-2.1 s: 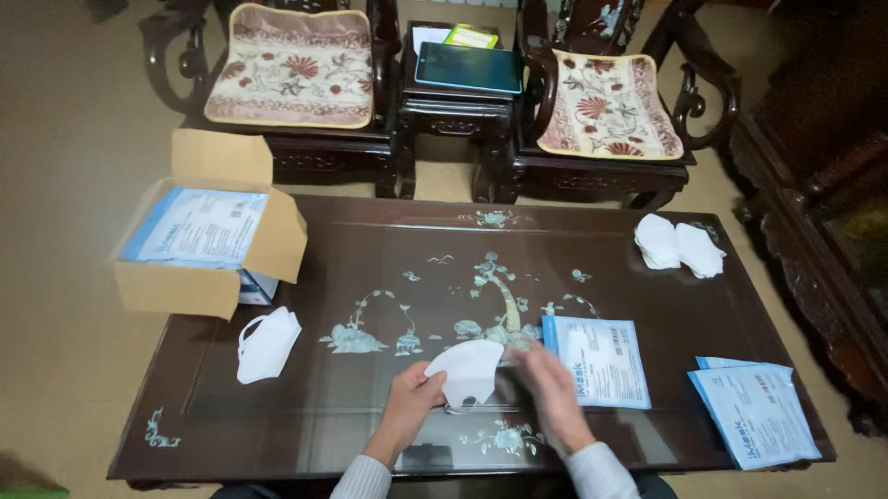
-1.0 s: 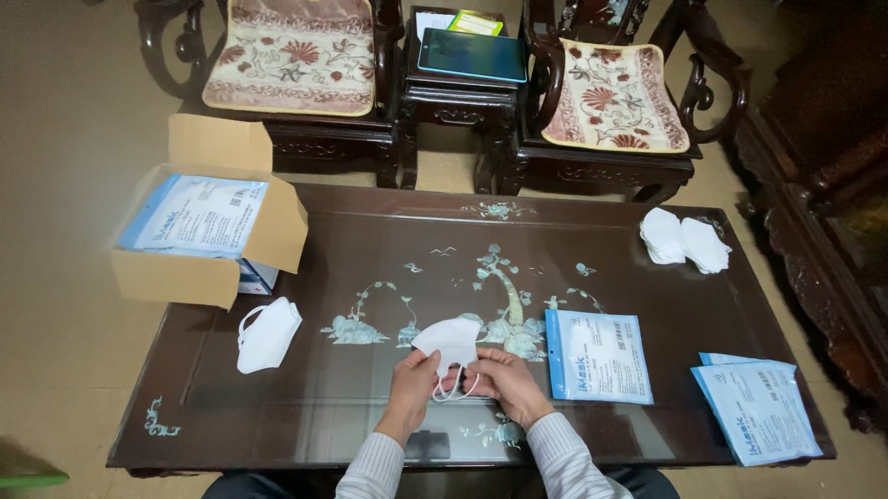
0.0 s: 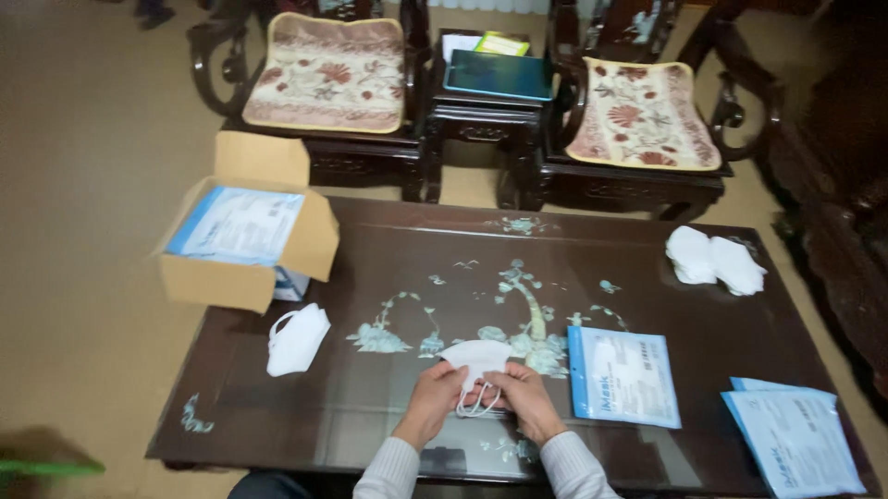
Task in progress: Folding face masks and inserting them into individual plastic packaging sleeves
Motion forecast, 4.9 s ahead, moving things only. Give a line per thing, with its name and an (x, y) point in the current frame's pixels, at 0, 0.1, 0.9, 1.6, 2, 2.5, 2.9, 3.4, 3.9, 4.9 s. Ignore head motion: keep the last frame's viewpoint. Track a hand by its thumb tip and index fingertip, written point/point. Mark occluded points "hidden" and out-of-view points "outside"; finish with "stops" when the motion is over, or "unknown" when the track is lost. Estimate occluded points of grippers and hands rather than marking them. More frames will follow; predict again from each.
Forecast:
blue and white plastic sleeve: (624, 377) (624, 377) (624, 377) (628, 371) (534, 368) (498, 377) (499, 369) (498, 363) (496, 369) (613, 369)
white folded face mask: (476, 360) (478, 360) (467, 376) (473, 380) (485, 387) (473, 384) hidden hidden hidden hidden
left hand: (469, 371)/(474, 369) (472, 373)/(475, 369) (458, 362)/(466, 359) (466, 370)/(472, 367) (483, 379)/(484, 387) (466, 355)/(484, 359) (499, 371)/(497, 368) (491, 372)/(490, 366) (487, 372)/(481, 390) (304, 343)/(284, 334)
right hand: (483, 376)/(481, 374) (483, 375)/(484, 375) (486, 373)/(490, 367) (590, 378)/(600, 380) (512, 387)/(516, 385) (512, 373)/(528, 339) (509, 381)/(519, 343) (505, 384)/(512, 347) (498, 385)/(507, 349) (614, 371)/(627, 353)

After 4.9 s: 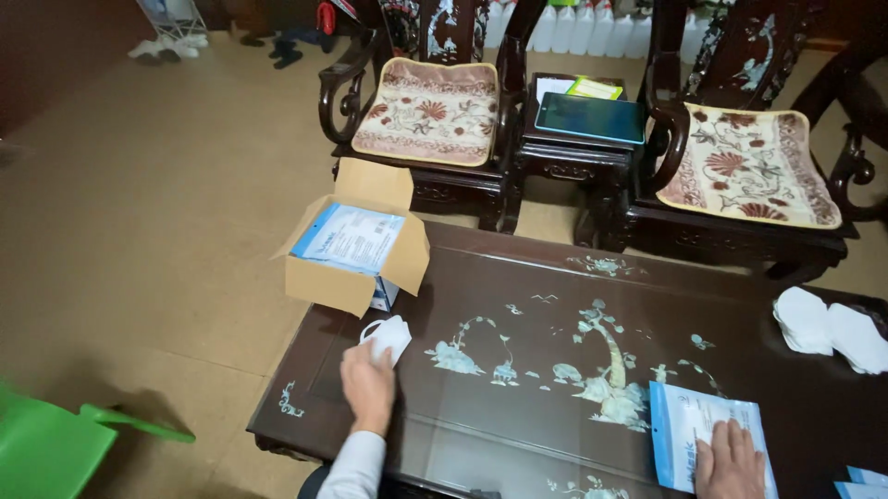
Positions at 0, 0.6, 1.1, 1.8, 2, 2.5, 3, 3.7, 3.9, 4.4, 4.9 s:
blue and white plastic sleeve: (701, 434) (698, 433) (704, 435) (709, 443) (709, 443) (709, 443) (709, 443) (713, 439) (693, 433) (591, 413) (566, 411)
white folded face mask: (388, 340) (384, 344) (525, 391) (551, 388) (549, 384) (551, 388) (540, 404) (544, 409) (550, 416) (546, 414) hidden
left hand: (388, 351)/(371, 339) (377, 362)/(363, 354) (506, 396)/(502, 395) (538, 402)/(541, 406) (543, 401)/(544, 403) (539, 409)/(543, 404) (535, 393)/(540, 394) (538, 400)/(542, 399) (540, 407)/(549, 406) (544, 409)/(544, 424) (550, 393)/(564, 399)
right hand: (701, 437)/(718, 419) (697, 442)/(716, 418) (698, 441)/(749, 425) (557, 398)/(553, 407) (556, 405)/(551, 406) (558, 413)/(551, 412) (556, 403)/(560, 398) (667, 441)/(678, 443) (661, 441)/(671, 429) (561, 435)/(568, 419) (576, 419)/(593, 386)

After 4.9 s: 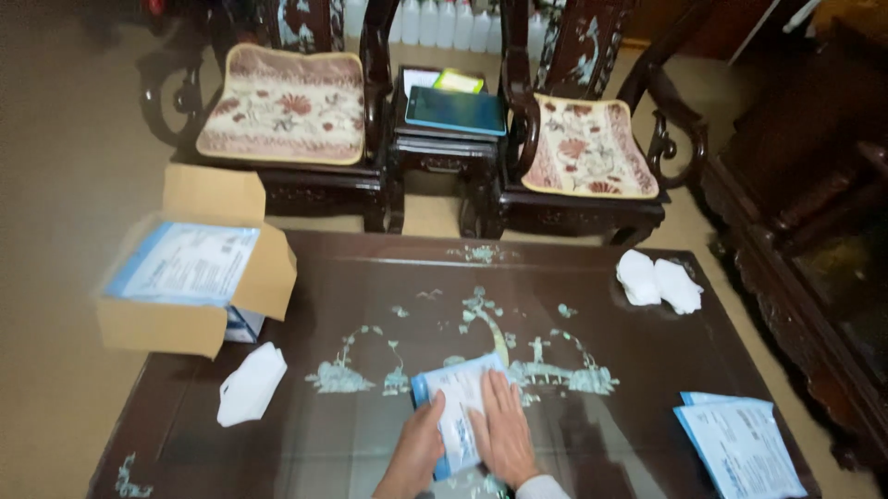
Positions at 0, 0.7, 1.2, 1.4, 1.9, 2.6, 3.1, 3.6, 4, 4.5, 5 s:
blue and white plastic sleeve: (461, 406) (458, 402) (459, 405) (462, 403) (512, 398) (579, 395) (577, 394) (582, 401) stops
white folded face mask: (251, 385) (251, 385) (251, 385) (251, 385) (251, 385) (255, 381) (256, 378) (455, 402) (446, 379) (442, 385) (448, 407)
left hand: (443, 393)/(458, 394) (453, 407)/(451, 400) (454, 404)/(456, 396) (449, 406)/(443, 424) (402, 399)/(399, 392) (258, 397)/(223, 395) (255, 400)/(237, 400) (433, 406)/(435, 401) (430, 395)/(437, 402) (438, 401)/(442, 406) (442, 411)/(443, 408)
right hand: (472, 411)/(484, 374) (467, 415)/(476, 378) (466, 416)/(471, 379) (459, 418)/(472, 380) (508, 400)/(521, 374) (577, 395)/(588, 372) (575, 398)/(586, 373) (575, 396)/(604, 369) (449, 393)/(447, 398) (453, 399)/(451, 403) (469, 403)/(454, 401)

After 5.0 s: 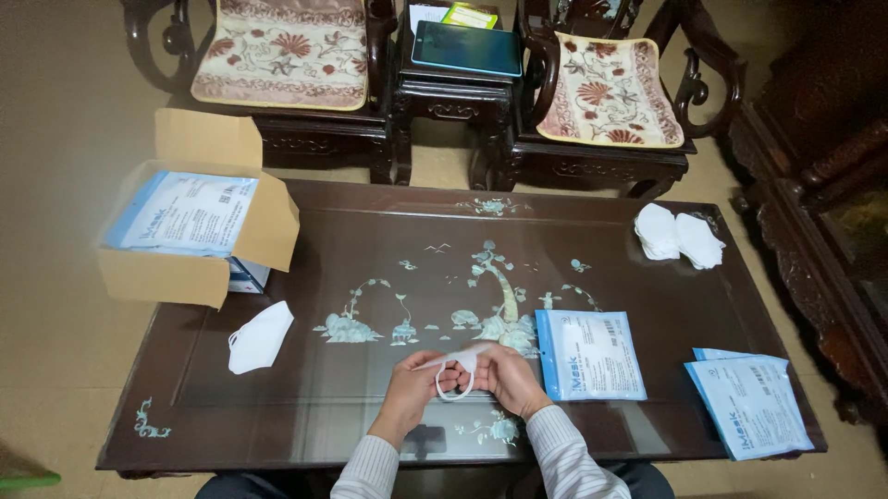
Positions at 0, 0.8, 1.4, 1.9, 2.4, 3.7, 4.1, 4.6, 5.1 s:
blue and white plastic sleeve: (591, 355) (596, 350) (585, 350) (490, 350) (469, 360) (465, 353) (468, 352) (530, 348) (568, 346)
left hand: (449, 362)/(450, 360) (439, 353)/(444, 348) (446, 361)/(457, 353) (451, 362)/(459, 363) (447, 345)/(467, 346) (455, 353)/(460, 356) (450, 352)/(451, 362) (413, 349)/(410, 342) (282, 344)/(272, 334)
right hand: (476, 356)/(461, 353) (554, 346)/(576, 331) (562, 361)/(569, 353) (468, 370)/(474, 370) (484, 357)/(498, 320) (474, 368)/(480, 329) (466, 367)/(480, 328) (529, 347)/(537, 320) (567, 348)/(574, 322)

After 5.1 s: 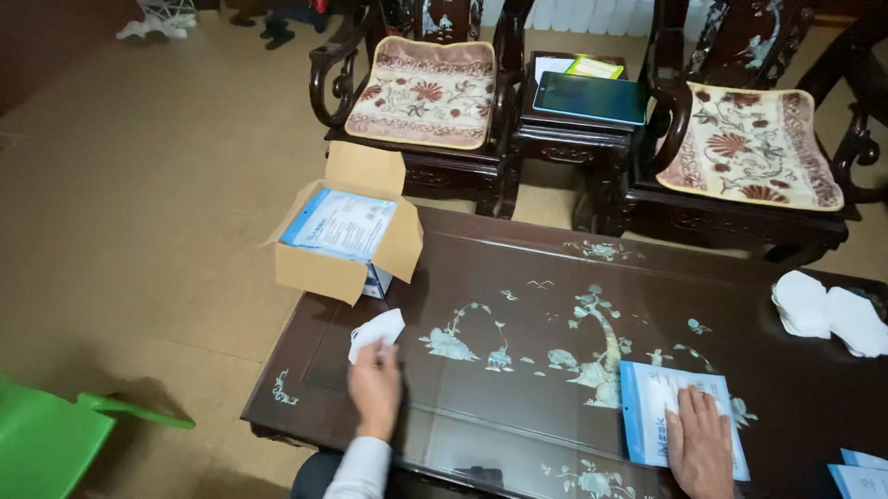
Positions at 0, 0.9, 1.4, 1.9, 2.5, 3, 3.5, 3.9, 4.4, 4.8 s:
blue and white plastic sleeve: (674, 413) (677, 417) (683, 420) (683, 420) (683, 420) (683, 420) (684, 415) (623, 403) (581, 397) (565, 401)
white folded face mask: (377, 334) (504, 368) (545, 379) (538, 378) (537, 406) (530, 390) (533, 394) (557, 408) (533, 395) (536, 400)
left hand: (390, 348)/(383, 338) (486, 376)/(484, 370) (521, 386)/(530, 380) (533, 385)/(537, 393) (526, 406)/(531, 401) (525, 382)/(529, 382) (528, 385)/(532, 380) (553, 398)/(556, 398) (538, 394)/(545, 398) (525, 367)/(557, 374)
right hand: (672, 415)/(684, 388) (669, 418)/(693, 394) (561, 387)/(554, 379) (545, 393)/(541, 399) (556, 399)/(548, 395) (564, 396)/(566, 385) (636, 419)/(652, 415) (606, 418)/(609, 414) (550, 415)/(558, 406) (577, 406)/(592, 369)

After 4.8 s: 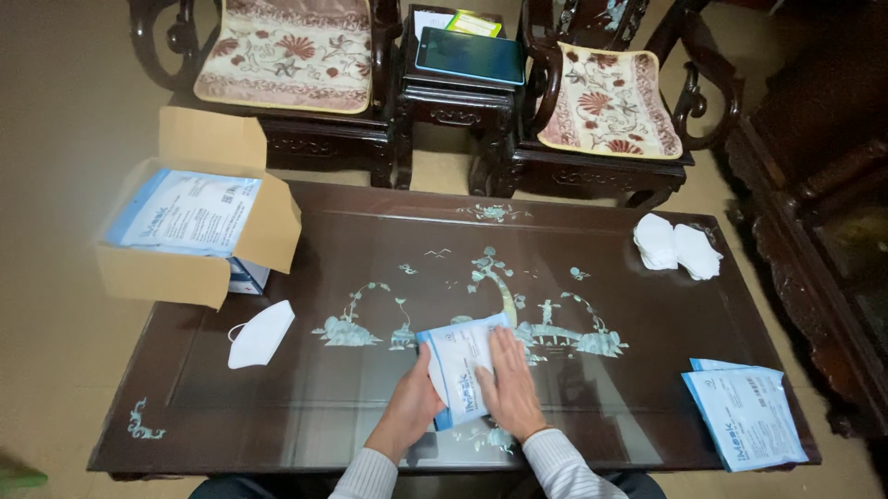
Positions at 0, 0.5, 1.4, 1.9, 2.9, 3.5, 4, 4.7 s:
blue and white plastic sleeve: (468, 367) (467, 360) (467, 356) (474, 363) (580, 352) (583, 360) stops
white folded face mask: (261, 334) (261, 334) (261, 334) (261, 334) (267, 328) (451, 349) (444, 348) (444, 368)
left hand: (425, 343)/(459, 342) (467, 362)/(465, 363) (457, 361)/(441, 383) (418, 359)/(413, 352) (266, 349)/(246, 340) (428, 349)/(429, 345) (440, 362)/(441, 362) (439, 373)/(441, 368)
right hand: (481, 368)/(492, 329) (474, 374)/(483, 334) (462, 374)/(474, 336) (468, 371)/(477, 339) (568, 354)/(585, 331) (458, 357)/(451, 360) (455, 361)/(450, 362) (473, 354)/(452, 371)

